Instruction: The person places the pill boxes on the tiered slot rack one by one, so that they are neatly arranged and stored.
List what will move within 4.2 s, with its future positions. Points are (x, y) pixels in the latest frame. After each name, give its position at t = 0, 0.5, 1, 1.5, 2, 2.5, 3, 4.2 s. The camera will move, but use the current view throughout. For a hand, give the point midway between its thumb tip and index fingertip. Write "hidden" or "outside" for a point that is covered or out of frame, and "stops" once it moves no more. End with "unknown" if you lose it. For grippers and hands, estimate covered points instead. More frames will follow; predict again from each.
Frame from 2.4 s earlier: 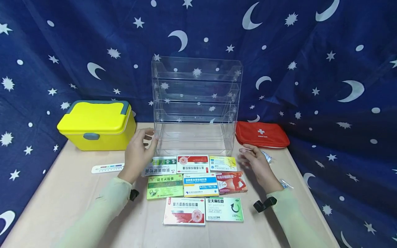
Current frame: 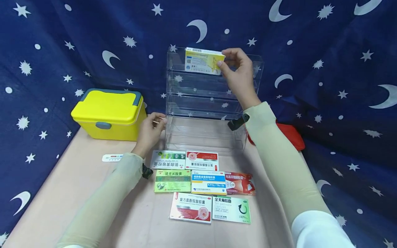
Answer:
yellow and white pill box: (205, 61) (195, 54) (189, 58) stops
red pill box: (240, 183) (240, 183) (240, 183) (240, 183) (240, 183) (240, 183) (242, 182) (245, 160)
right hand: (225, 56) (213, 46) (208, 49) (212, 51) (240, 126) (255, 173) (255, 178) (263, 160)

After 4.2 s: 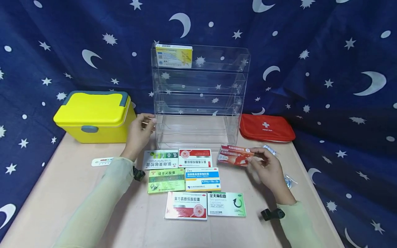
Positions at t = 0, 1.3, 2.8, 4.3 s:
red pill box: (236, 156) (223, 43) (225, 55) (227, 56)
right hand: (254, 155) (244, 31) (246, 42) (237, 195)

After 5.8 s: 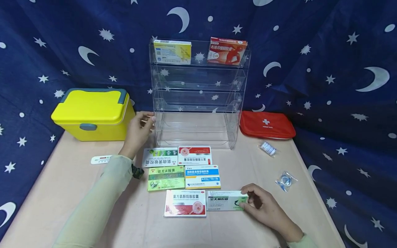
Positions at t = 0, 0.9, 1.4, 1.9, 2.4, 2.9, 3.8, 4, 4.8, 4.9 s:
white and green pill box with circular arrow: (227, 201) (198, 93) (179, 63) (174, 74) stops
right hand: (246, 202) (220, 89) (198, 56) (191, 65) (191, 67) (208, 107) (220, 173) stops

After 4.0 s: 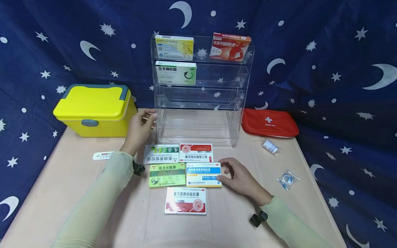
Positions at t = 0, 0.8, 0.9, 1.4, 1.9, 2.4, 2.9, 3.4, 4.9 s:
blue and white pill box: (203, 174) (204, 175) (204, 175) (206, 173) (206, 175) (222, 111) (226, 57) (222, 68) (226, 73)
right hand: (222, 171) (223, 172) (224, 171) (226, 172) (226, 175) (244, 110) (248, 47) (243, 54) (220, 157)

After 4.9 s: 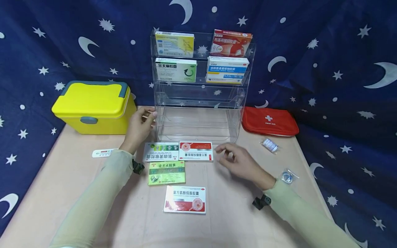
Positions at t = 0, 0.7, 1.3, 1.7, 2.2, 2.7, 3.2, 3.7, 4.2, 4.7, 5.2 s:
red and white pill box: (185, 200) (185, 200) (186, 195) (186, 196) (186, 195) (185, 107) (177, 87) (176, 93) stops
right hand: (220, 155) (205, 196) (204, 192) (206, 194) (208, 190) (208, 107) (196, 83) (195, 88) (208, 127) (212, 150) (214, 153)

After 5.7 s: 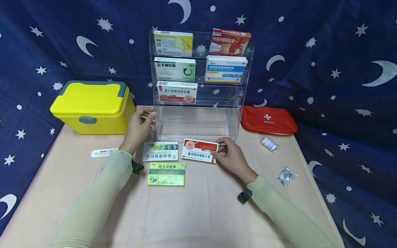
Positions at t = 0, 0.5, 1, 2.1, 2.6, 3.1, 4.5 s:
red and white pill box: (200, 151) (201, 155) (212, 121) (220, 91) (221, 91) (221, 91) (218, 94)
right hand: (218, 149) (218, 155) (234, 121) (241, 87) (233, 100) (242, 90) (183, 172)

